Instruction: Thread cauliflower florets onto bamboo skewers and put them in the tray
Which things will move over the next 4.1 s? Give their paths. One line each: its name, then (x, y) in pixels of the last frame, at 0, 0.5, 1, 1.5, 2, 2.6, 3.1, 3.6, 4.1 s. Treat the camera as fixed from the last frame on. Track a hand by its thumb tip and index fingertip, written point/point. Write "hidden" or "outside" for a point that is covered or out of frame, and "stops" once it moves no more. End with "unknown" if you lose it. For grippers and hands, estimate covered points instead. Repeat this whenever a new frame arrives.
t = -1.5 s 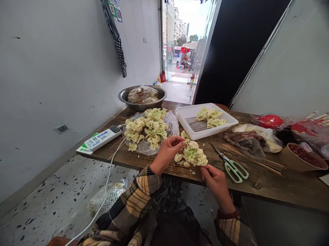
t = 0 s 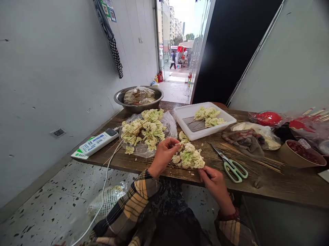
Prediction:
short cauliflower skewer: (191, 157) (193, 159) (193, 159) (194, 158) (194, 157) (185, 151) (188, 142) (219, 115) (201, 109)
left hand: (182, 145)/(180, 146) (183, 147)/(180, 147) (185, 150)/(183, 152) (181, 143)/(186, 148) (189, 148)/(186, 153) (176, 139)/(176, 144) (158, 138)/(162, 139) (148, 141)/(149, 139) (147, 144)/(149, 142)
right hand: (199, 170)/(203, 182) (200, 172)/(204, 183) (201, 171)/(205, 184) (202, 172)/(205, 183) (201, 169)/(204, 181) (196, 174)/(191, 170) (199, 165)/(194, 164) (228, 127)/(225, 129) (213, 118)/(212, 120)

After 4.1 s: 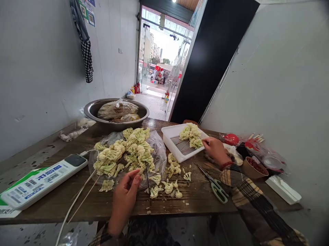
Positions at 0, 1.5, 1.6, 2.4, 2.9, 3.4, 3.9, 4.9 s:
small cauliflower floret: hidden (157, 179) (157, 179) (157, 179) (160, 179) (161, 171) hidden hidden
left hand: (140, 176)/(140, 171) (143, 175)/(142, 173) (142, 176)/(142, 174) (145, 175)/(143, 172) (160, 185)/(163, 178) (163, 174)/(163, 175) (169, 177)/(170, 174) (138, 161)/(140, 165)
right hand: (204, 142)/(202, 143) (184, 132)/(185, 134) (183, 131)/(184, 133) (198, 161)/(194, 158) (185, 196)/(180, 190) (196, 179)/(191, 173) (174, 167)/(169, 162) (180, 179)/(174, 175)

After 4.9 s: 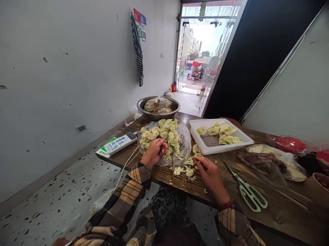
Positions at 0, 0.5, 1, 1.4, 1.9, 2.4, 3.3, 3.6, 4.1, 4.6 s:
large cauliflower skewer: (170, 137) (172, 133) (168, 116) (193, 132) (204, 143) (207, 151) (199, 157) (193, 157) (196, 157) (202, 154)
small cauliflower floret: hidden hidden hidden hidden (191, 170) (192, 159) hidden hidden hidden hidden
left hand: (165, 140)/(166, 144) (171, 147)/(171, 150) (165, 145)/(166, 148) (182, 168)/(184, 173) (191, 173)/(191, 172) (192, 161)/(191, 159) (196, 151)/(195, 145) (188, 152)/(189, 148) (194, 161)/(196, 158) (204, 174)/(205, 169)
right hand: (198, 163)/(193, 159) (177, 147)/(173, 145) (171, 152)/(168, 148) (186, 148)/(185, 146) (204, 163)/(200, 161) (213, 175)/(209, 172) (207, 179)/(202, 179) (207, 180)/(201, 179) (206, 179)/(201, 175) (201, 175)/(199, 169)

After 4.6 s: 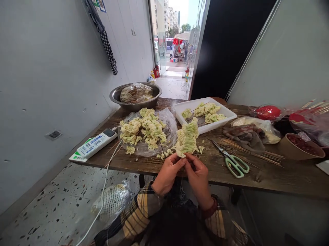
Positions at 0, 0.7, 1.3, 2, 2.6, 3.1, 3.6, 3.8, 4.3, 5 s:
large cauliflower skewer: (187, 139) (187, 139) (192, 147) (188, 152) (187, 160) (187, 161) (181, 158) (179, 154) (184, 148) (190, 148)
pale cauliflower floret: hidden hidden hidden hidden (188, 148) (186, 151) (205, 149) (206, 147) (208, 141) (208, 141)
left hand: (187, 159)/(189, 153) (187, 155)/(188, 150) (187, 159)/(181, 166) (180, 164)/(177, 143) (192, 155)/(190, 151) (191, 156)/(189, 154) (189, 150)/(183, 148) (186, 143)/(181, 142) (176, 135)/(180, 138) (182, 160)/(186, 157)
right hand: (186, 160)/(183, 154) (182, 165)/(181, 153) (212, 143)/(206, 132) (201, 148)/(197, 146) (195, 150)/(192, 153) (192, 150)/(191, 153) (205, 141)/(202, 141) (205, 143)/(200, 141) (190, 165)/(185, 165) (194, 166)/(190, 171)

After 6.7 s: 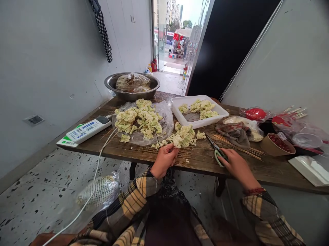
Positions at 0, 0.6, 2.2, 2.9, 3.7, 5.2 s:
large cauliflower skewer: (183, 137) (178, 133) (185, 136) (184, 137) (181, 134) (186, 137)
green-handled scissors: (217, 150) (230, 153) (204, 156) (216, 170) (206, 173) (215, 156)
left hand: (182, 148)/(178, 153) (176, 143)/(174, 147) (179, 148)/(178, 153) (177, 148)/(176, 153) (176, 146)/(176, 145) (178, 147)/(180, 146)
right hand: (220, 157)/(219, 150) (235, 162)/(232, 153) (210, 164)/(205, 148) (211, 172)/(207, 160) (203, 178)/(202, 166) (219, 162)/(215, 152)

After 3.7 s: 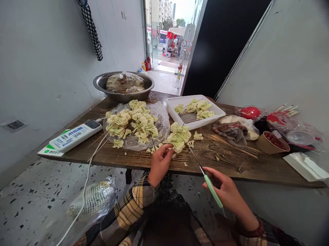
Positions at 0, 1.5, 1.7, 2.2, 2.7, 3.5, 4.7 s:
green-handled scissors: (206, 178) (214, 160) (213, 158) (213, 156) (210, 157) stops
left hand: (173, 150)/(174, 148) (176, 152)/(177, 150) (176, 151)/(176, 149) (178, 147)/(172, 154) (178, 148)/(173, 154) (179, 149)/(175, 155) (177, 147)/(172, 154)
right hand: (203, 183)/(201, 169) (219, 166)/(214, 155) (218, 165)/(212, 154) (217, 162)/(211, 152) (217, 163)/(211, 154) (215, 162)/(212, 155) (212, 161)/(209, 153)

